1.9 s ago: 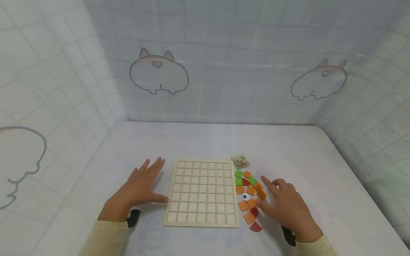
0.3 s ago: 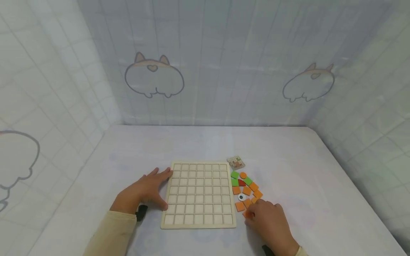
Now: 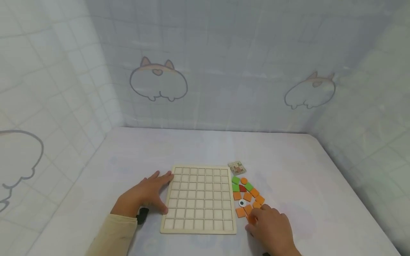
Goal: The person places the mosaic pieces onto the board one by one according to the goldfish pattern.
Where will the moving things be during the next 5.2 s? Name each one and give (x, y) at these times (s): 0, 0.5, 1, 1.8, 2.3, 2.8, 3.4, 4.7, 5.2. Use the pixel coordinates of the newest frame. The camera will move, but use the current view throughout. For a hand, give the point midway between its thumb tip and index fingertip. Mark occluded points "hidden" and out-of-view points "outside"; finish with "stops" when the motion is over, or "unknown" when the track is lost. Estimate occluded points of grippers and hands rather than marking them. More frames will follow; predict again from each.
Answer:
red quarter-circle tile: hidden hidden hidden (256, 236) (252, 232) (250, 231) (224, 211) (218, 212) (218, 212)
orange square tile: (251, 220) (247, 221) (244, 221) stops
right hand: (244, 229) (241, 230) (238, 230) (247, 242) (244, 238) (240, 233) (216, 214) (243, 215) (249, 224)

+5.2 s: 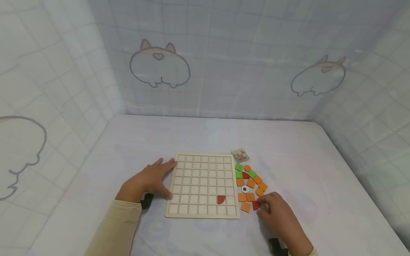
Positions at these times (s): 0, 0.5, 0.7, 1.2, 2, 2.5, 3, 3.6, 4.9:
red quarter-circle tile: (256, 206) (254, 207) (253, 207) (251, 208) (254, 210) (210, 202) (194, 198) stops
right hand: (251, 211) (249, 212) (248, 211) (244, 213) (247, 218) (203, 207) (185, 204) (190, 203) (244, 203)

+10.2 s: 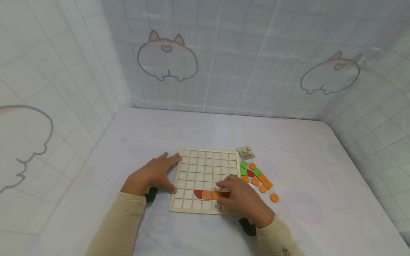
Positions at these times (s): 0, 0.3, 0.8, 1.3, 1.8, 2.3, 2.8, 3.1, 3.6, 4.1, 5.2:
orange square tile: (268, 185) (268, 185) (268, 185) (268, 185) (234, 183) (218, 187) stops
round white eye tile: (249, 187) (249, 187) (249, 187) (249, 187) (249, 187) (249, 187) (249, 187) (249, 187) (249, 187) (249, 186) (231, 185)
right hand: (212, 196) (239, 195) (263, 189) (265, 188) (230, 185) (214, 190) (213, 190) (216, 188) (242, 189) (246, 189) (226, 188)

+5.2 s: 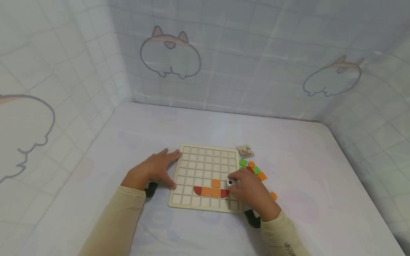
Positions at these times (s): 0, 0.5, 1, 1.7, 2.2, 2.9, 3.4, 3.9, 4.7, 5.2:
round white eye tile: (230, 183) (199, 182) stops
orange square tile: (245, 193) (245, 193) (245, 193) (245, 193) (245, 193) (237, 190) (210, 184) (207, 183) stops
right hand: (225, 185) (193, 184) (190, 183) (216, 185) (240, 194) (232, 192) (205, 186) (201, 185) (214, 183) (250, 178)

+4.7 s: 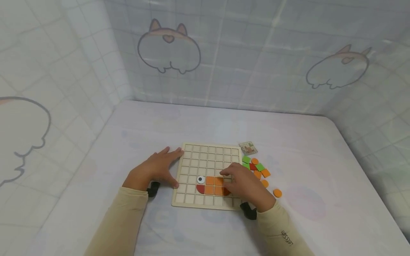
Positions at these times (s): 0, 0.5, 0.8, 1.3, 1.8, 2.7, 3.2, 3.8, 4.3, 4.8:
orange square tile: (266, 173) (266, 173) (267, 173) (269, 174) (269, 176) (228, 172) (219, 174) stops
right hand: (218, 181) (254, 175) (260, 177) (262, 179) (265, 181) (224, 175) (215, 177) (223, 174) (263, 184) (270, 195)

